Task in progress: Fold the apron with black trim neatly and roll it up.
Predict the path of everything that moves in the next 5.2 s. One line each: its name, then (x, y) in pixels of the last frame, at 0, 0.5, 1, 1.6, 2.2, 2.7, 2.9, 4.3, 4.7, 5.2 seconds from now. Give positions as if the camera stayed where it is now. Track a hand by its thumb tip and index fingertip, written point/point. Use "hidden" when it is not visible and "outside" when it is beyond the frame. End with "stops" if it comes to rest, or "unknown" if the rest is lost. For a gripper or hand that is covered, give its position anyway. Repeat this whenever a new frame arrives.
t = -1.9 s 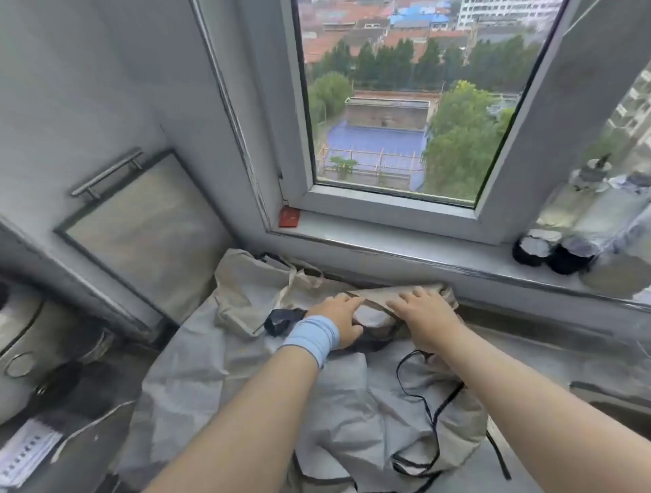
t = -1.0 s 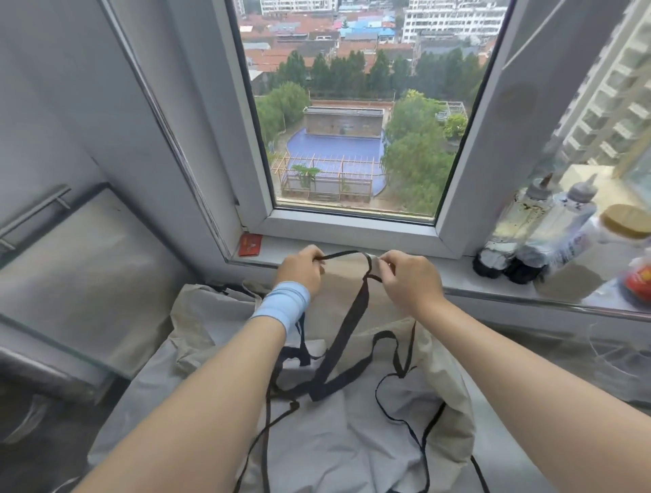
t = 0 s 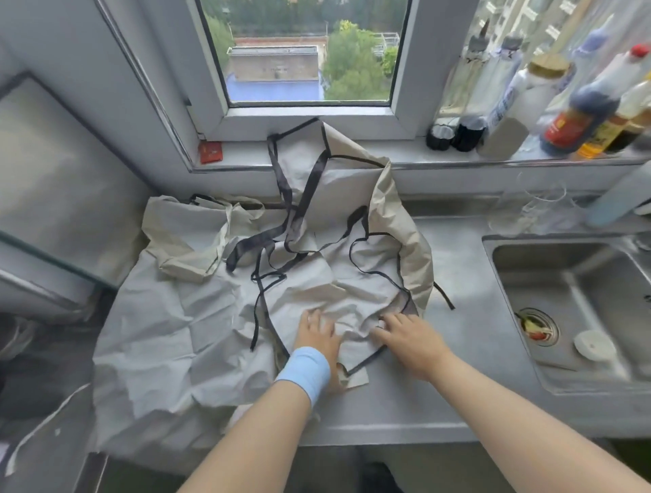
beige apron with black trim: (344, 264) (347, 259) (349, 279) (372, 312) (367, 322) (342, 307) (332, 295) (324, 293) (338, 298) (356, 322)
left hand: (341, 376)/(335, 331) (329, 351)/(323, 353) (377, 384)/(353, 351) (368, 389)/(368, 381) (317, 339)/(320, 319) (284, 328)/(262, 322) (269, 254)/(268, 256) (251, 312)/(258, 286) (215, 336)/(202, 327) (253, 397)/(220, 401)
right hand: (410, 355)/(386, 337) (417, 342)/(396, 321) (407, 337)/(399, 339) (516, 347)/(507, 348) (361, 347)/(348, 321) (314, 303)/(308, 276) (319, 273)/(314, 270) (320, 263)/(323, 247) (295, 329)/(299, 323) (322, 387)/(320, 353)

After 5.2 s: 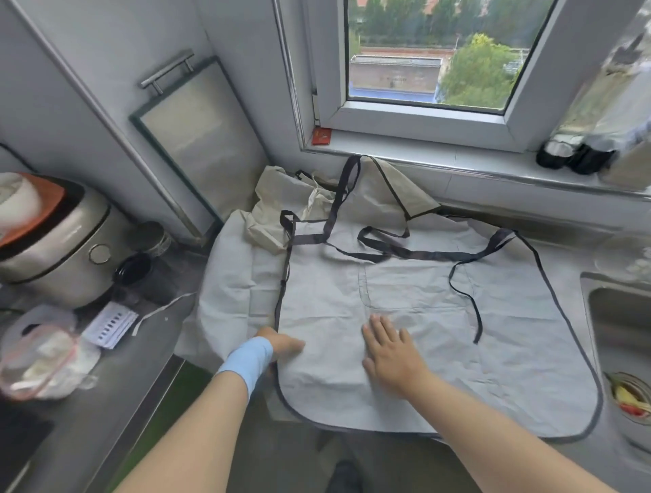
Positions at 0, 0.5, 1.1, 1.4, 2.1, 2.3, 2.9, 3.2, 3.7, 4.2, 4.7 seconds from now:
beige apron with black trim: (412, 310) (455, 328) (460, 322) (447, 328) (407, 291) (408, 279) (394, 281) (404, 296) (408, 299) (405, 294) (413, 304)
left hand: (306, 340)/(278, 336) (424, 331)/(406, 306) (399, 367)/(409, 332) (386, 359)/(386, 348) (346, 248)/(342, 245) (360, 254)/(351, 253) (342, 229)/(348, 217) (374, 289)/(383, 266) (387, 283)/(396, 281) (377, 261)/(380, 257) (401, 289)/(410, 281)
right hand: (365, 356)/(370, 331) (417, 282)/(408, 312) (458, 362)/(435, 320) (435, 340)/(431, 342) (359, 224)/(359, 225) (358, 204)/(359, 210) (397, 228)/(385, 229) (405, 273)/(415, 279) (424, 286)/(431, 290) (391, 295)/(389, 297) (421, 305)/(406, 305)

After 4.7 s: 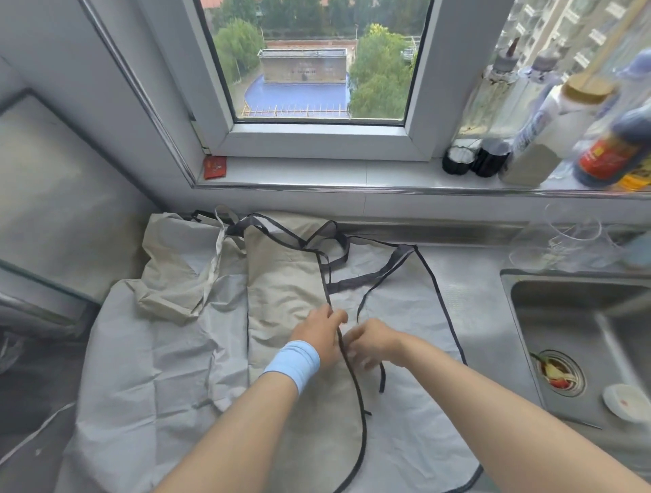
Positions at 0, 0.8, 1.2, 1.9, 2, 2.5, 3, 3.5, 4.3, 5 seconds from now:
beige apron with black trim: (351, 351) (355, 342) (362, 349) (315, 383) (309, 383) (299, 374) (307, 363) (311, 314) (308, 308) (311, 316)
left hand: (335, 338)/(343, 323) (353, 299)/(361, 298) (364, 324)/(369, 321) (334, 353)/(322, 358) (297, 383)/(294, 378) (266, 435)/(251, 435) (293, 305)/(297, 287) (322, 243)/(315, 232) (296, 207)/(294, 214) (267, 227)/(275, 220)
right hand: (359, 351)/(344, 353) (428, 302)/(431, 293) (448, 335)/(447, 332) (321, 353)/(302, 347) (317, 358)/(298, 352) (322, 422)/(301, 388) (340, 303)/(333, 292) (333, 249)/(334, 257) (314, 243)/(306, 233) (338, 243)/(353, 216)

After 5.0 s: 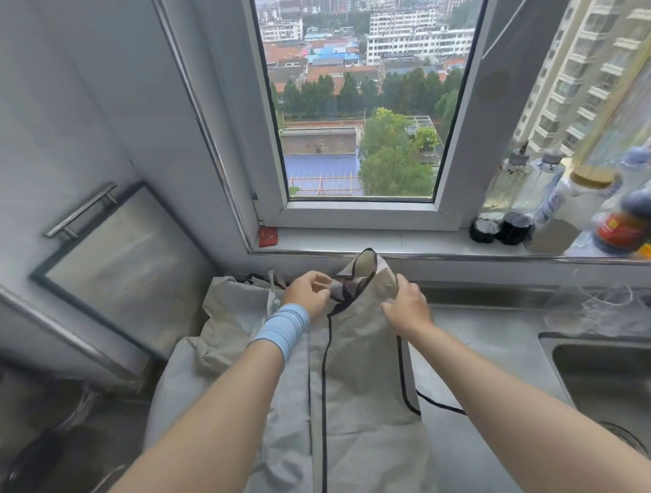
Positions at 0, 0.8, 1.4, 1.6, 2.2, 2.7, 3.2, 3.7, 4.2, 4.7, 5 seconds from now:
beige apron with black trim: (364, 376) (368, 396) (364, 386) (365, 397) (376, 435) (378, 445) (393, 465) (380, 401) (372, 389) (370, 393) (385, 445)
left hand: (326, 292)/(332, 285) (346, 353)/(345, 339) (345, 384)/(338, 338) (357, 403)/(354, 371) outside outside outside (378, 410)/(381, 386) (371, 435)/(367, 401) (364, 475)/(368, 456) outside
right hand: (385, 306)/(396, 281) (365, 350)/(358, 327) (367, 350)/(361, 326) (364, 396)/(361, 370) outside outside outside/(439, 488) (429, 373)/(414, 372) (389, 418)/(381, 389) (402, 464)/(405, 464) (392, 490)/outside

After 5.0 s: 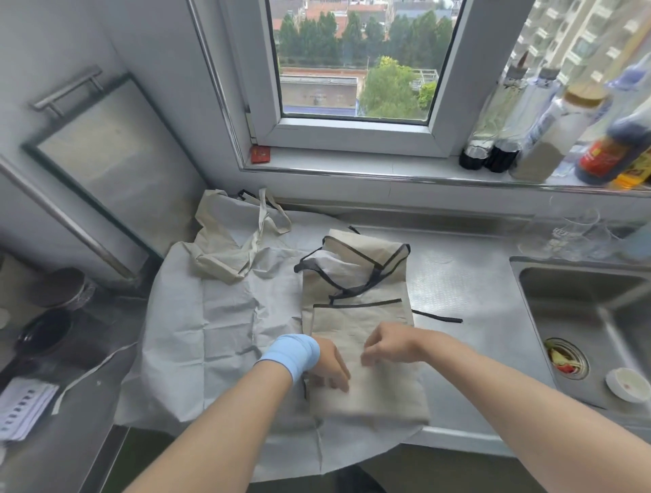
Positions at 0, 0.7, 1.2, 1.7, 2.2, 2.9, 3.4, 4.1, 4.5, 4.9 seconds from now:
beige apron with black trim: (361, 327) (358, 317) (352, 296) (349, 299) (350, 298) (349, 295) (350, 298) (348, 284) stops
left hand: (347, 386)/(346, 380) (298, 252)/(296, 258) (319, 239)/(321, 235) (294, 235)/(288, 225) (295, 238)/(304, 227) (279, 191)/(278, 183) (332, 253)/(321, 260) (278, 194)/(260, 181) (326, 245)/(326, 251) (333, 249)/(332, 243)
right hand: (364, 359)/(362, 363) (335, 229)/(337, 224) (340, 224)/(332, 221) (342, 225)/(351, 206) (357, 260)/(342, 264) (353, 211)/(355, 218) (340, 243)/(341, 247) (356, 198)/(350, 202) (346, 254)/(354, 258) (333, 229)/(328, 233)

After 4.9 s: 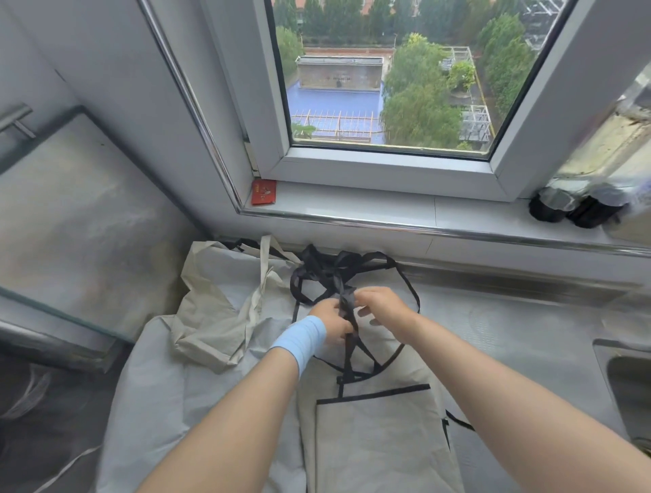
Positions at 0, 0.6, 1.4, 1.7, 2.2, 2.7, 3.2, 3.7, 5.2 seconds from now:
beige apron with black trim: (371, 388) (372, 388) (377, 402) (375, 415) (373, 434) (368, 428) (370, 448) outside (399, 398)
left hand: (352, 331)/(352, 315) (358, 345)/(356, 334) (356, 326)/(368, 321) (388, 406)/(395, 386) (381, 422)/(391, 393) outside/(388, 491) outside outside (358, 368)/(362, 334)
right hand: (354, 302)/(347, 305) (342, 309)/(357, 296) (429, 350)/(428, 357) (465, 430)/(472, 428) (492, 398)/(479, 365) outside outside outside (422, 347)/(413, 330)

